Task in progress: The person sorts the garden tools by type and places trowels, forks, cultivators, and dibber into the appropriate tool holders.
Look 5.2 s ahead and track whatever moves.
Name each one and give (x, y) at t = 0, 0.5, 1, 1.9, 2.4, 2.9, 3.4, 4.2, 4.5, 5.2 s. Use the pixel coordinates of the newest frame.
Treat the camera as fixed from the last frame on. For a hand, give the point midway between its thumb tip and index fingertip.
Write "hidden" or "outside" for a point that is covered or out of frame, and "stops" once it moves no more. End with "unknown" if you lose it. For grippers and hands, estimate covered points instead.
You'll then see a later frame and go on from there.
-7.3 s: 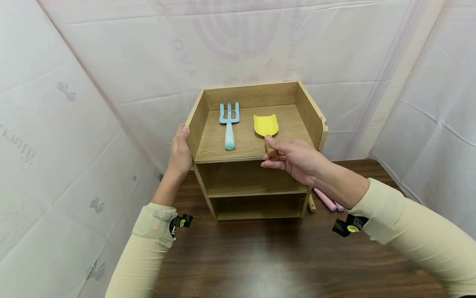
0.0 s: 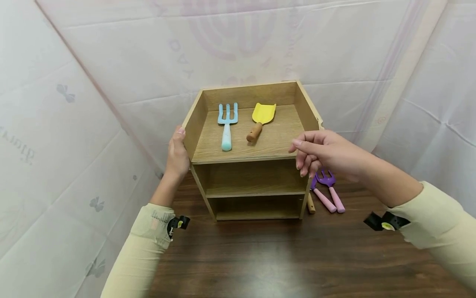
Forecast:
right hand: (287, 149) (296, 141) (296, 141) (304, 131) (335, 140) (336, 177) (333, 198) (334, 208) (333, 206) (329, 203)

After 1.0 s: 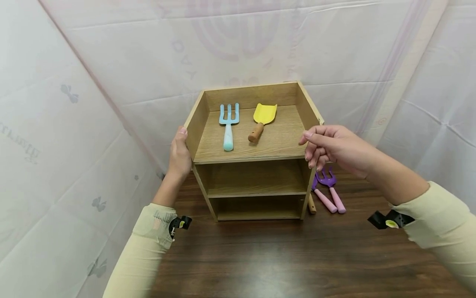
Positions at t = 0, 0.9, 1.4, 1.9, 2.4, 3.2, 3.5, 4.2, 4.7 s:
right hand: (297, 141) (306, 131) (336, 140) (337, 177) (334, 198) (335, 207) (334, 206) (330, 203) (328, 197)

